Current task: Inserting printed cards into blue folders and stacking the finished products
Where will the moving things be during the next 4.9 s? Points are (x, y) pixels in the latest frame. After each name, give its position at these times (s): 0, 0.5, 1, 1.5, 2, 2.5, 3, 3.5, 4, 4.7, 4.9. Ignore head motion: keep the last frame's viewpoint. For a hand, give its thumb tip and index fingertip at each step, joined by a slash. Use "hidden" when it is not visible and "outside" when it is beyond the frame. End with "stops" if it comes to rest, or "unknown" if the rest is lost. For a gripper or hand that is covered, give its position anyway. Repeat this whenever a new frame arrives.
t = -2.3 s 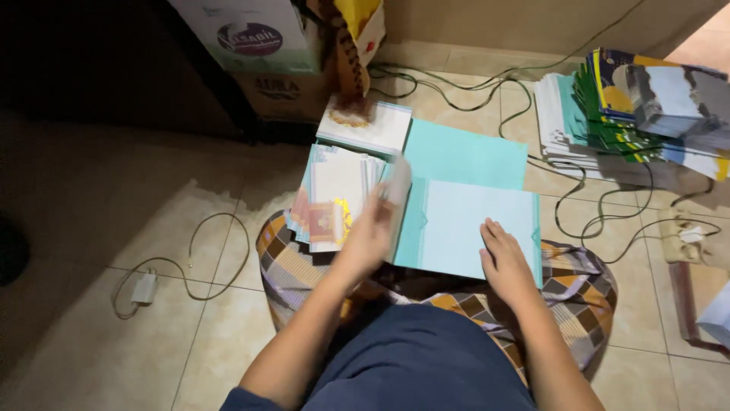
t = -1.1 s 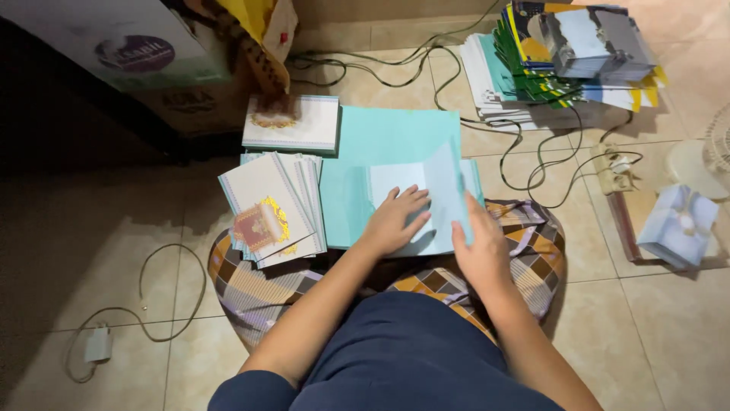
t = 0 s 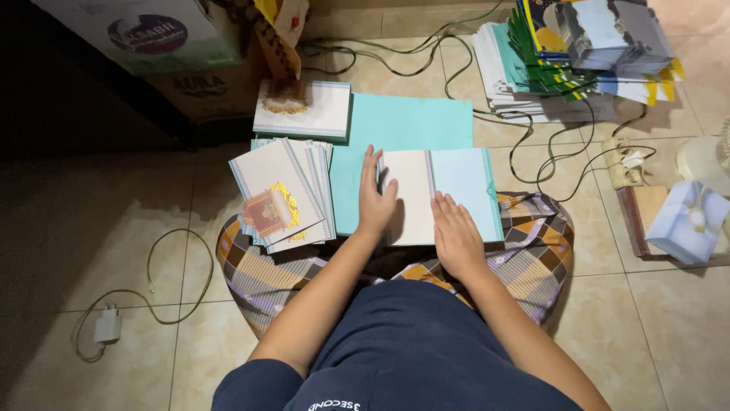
left hand: (394, 183)/(382, 151) (423, 201)/(423, 173) (425, 180)/(425, 152) (424, 179)/(417, 152) (421, 179)/(413, 151) (419, 177)/(412, 150) (417, 176)/(411, 151) (418, 177)/(411, 151) (420, 173)/(406, 147) (408, 160)/(401, 151) (399, 167)/(392, 138)
right hand: (435, 226)/(431, 200) (439, 204)/(431, 176) (444, 226)/(432, 199) (438, 196)/(429, 169) (436, 182)/(422, 158) (444, 233)/(431, 205) (433, 177)/(424, 153) (444, 221)/(431, 193) (441, 208)/(432, 180) (427, 207)/(435, 181) (435, 222)/(442, 231)

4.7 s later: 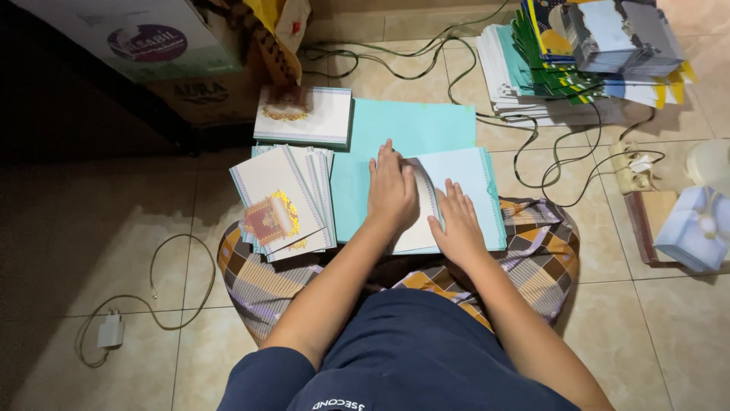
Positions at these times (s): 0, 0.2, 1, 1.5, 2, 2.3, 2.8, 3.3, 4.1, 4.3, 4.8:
light blue printed card folder: (408, 204) (412, 202) (410, 205) (394, 217) stops
left hand: (409, 168)/(403, 159) (400, 176)/(393, 147) (391, 199)/(382, 162) (403, 204)/(404, 178) (407, 205)/(412, 177) (409, 206)/(409, 177) (404, 199)/(399, 177) (406, 196)/(406, 166) (407, 196)/(401, 174) (407, 200)/(402, 179) (409, 199)/(407, 174)
right hand: (429, 216)/(437, 190) (437, 232)/(444, 241) (444, 222)/(447, 202) (429, 232)/(416, 213) (420, 264)/(418, 229) (430, 235)/(416, 209) (434, 233)/(416, 205) (437, 237)/(423, 210) (439, 242)/(422, 214) (426, 208)/(411, 181) (442, 244)/(426, 216)

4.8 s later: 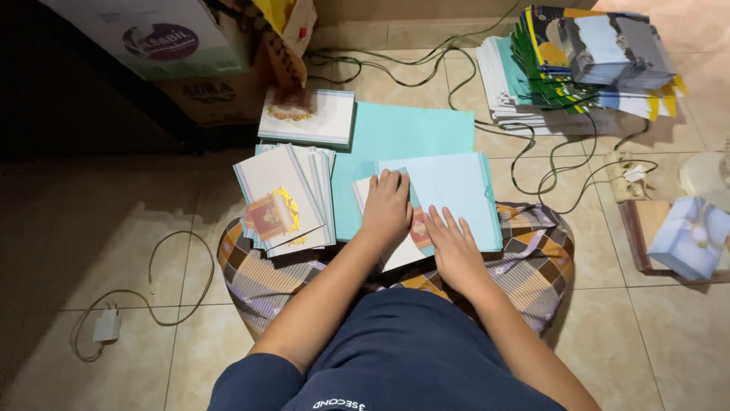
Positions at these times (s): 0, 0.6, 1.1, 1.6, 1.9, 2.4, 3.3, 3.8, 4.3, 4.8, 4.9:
left hand: (407, 199)/(406, 175) (398, 202)/(399, 191) (397, 199)/(398, 200) (418, 209)/(413, 203) (403, 201)/(405, 178) (400, 203)/(399, 181) stops
right hand: (438, 243)/(423, 216) (424, 214)/(413, 187) (428, 242)/(429, 200) (442, 220)/(431, 195) (416, 230)/(412, 211) (417, 215)/(408, 190) (421, 219)/(409, 194) (412, 190)/(401, 169) (428, 235)/(415, 211) (423, 225)/(412, 200) (429, 248)/(417, 221)

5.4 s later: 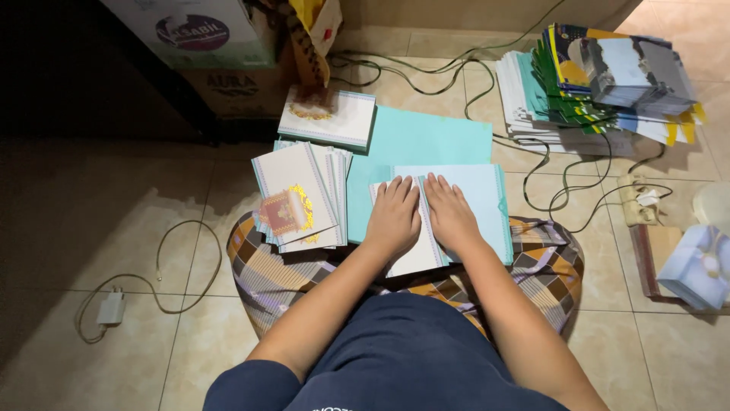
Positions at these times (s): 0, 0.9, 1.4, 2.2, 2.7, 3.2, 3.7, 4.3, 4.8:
light blue printed card folder: (408, 225) (409, 224) (404, 225) (314, 194) (305, 194) hidden hidden hidden hidden
pile of folded printed cards: (303, 196) (303, 196) (303, 196) (303, 196) (302, 195) (287, 192) (322, 189) (434, 214) (440, 198)
left hand: (416, 209)/(418, 188) (413, 206)/(415, 185) (440, 252)/(441, 216) (300, 209)/(284, 170) (276, 191)/(239, 185) (289, 186)/(271, 181) (301, 212)/(295, 187) (395, 222)/(382, 163) (406, 204)/(392, 163)
right hand: (430, 205)/(423, 181) (434, 207)/(423, 180) (458, 244)/(447, 226) (455, 243)/(446, 223) (408, 238)/(408, 213) (304, 198)/(315, 174) (360, 204)/(401, 145) (478, 241)/(479, 221) (477, 214)/(485, 187)

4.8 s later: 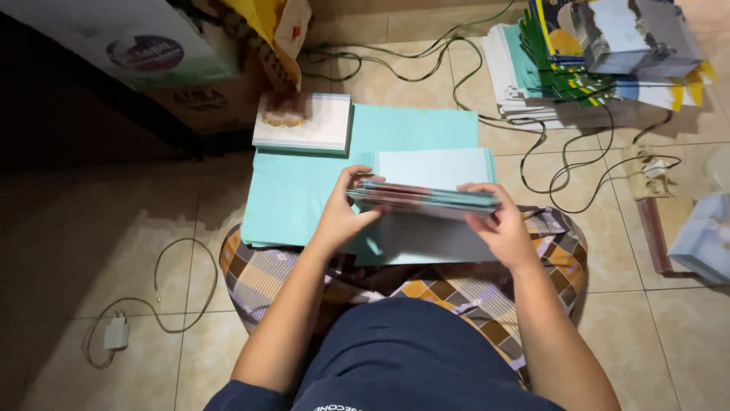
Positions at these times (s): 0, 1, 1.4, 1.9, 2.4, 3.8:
pile of folded printed cards: (423, 200) (431, 199) (433, 197) (438, 205) (423, 209) (430, 205)
left hand: (386, 211)/(367, 169) (392, 206)/(373, 158) (400, 204)/(388, 176) (396, 214)/(391, 192) (397, 218)/(391, 203) (392, 216)/(383, 205)
right hand: (461, 216)/(467, 187) (469, 218)/(519, 163) (457, 214)/(472, 190) (465, 222)/(475, 186) (426, 223)/(439, 181) (456, 215)/(466, 200)

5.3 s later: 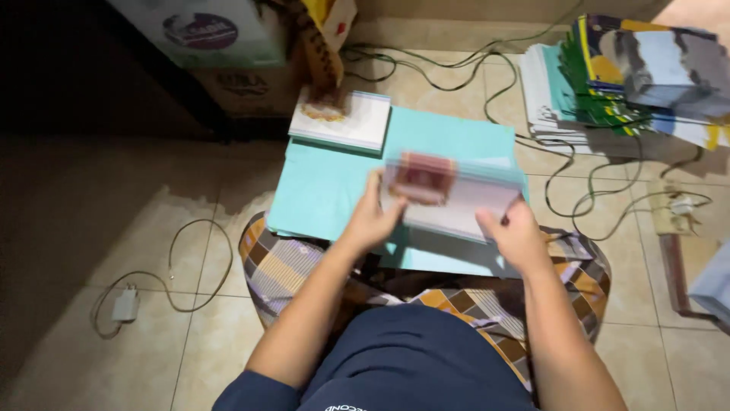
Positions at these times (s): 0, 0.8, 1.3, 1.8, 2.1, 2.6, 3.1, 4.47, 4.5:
pile of folded printed cards: (452, 196) (341, 110) hidden hidden hidden hidden hidden hidden hidden
neat stack of folded printed cards: (340, 121) (339, 122) (316, 143) (464, 197) (479, 208) (478, 211) (475, 215) (343, 106) (343, 106)
left hand: (406, 198)/(393, 171) (317, 96)/(306, 111) (296, 160)/(277, 139) (412, 221)/(410, 172) (432, 227)/(422, 176) (429, 232)/(430, 185) (439, 227)/(432, 182) (354, 129)/(330, 114) (365, 139)/(351, 126)
right hand: (476, 211)/(491, 198) (374, 116)/(383, 118) (353, 132)/(374, 111) (488, 230)/(507, 184) (496, 238)/(524, 195) (436, 246)/(463, 188) (514, 245)/(522, 207) (507, 162)/(511, 156) (526, 172)/(531, 166)

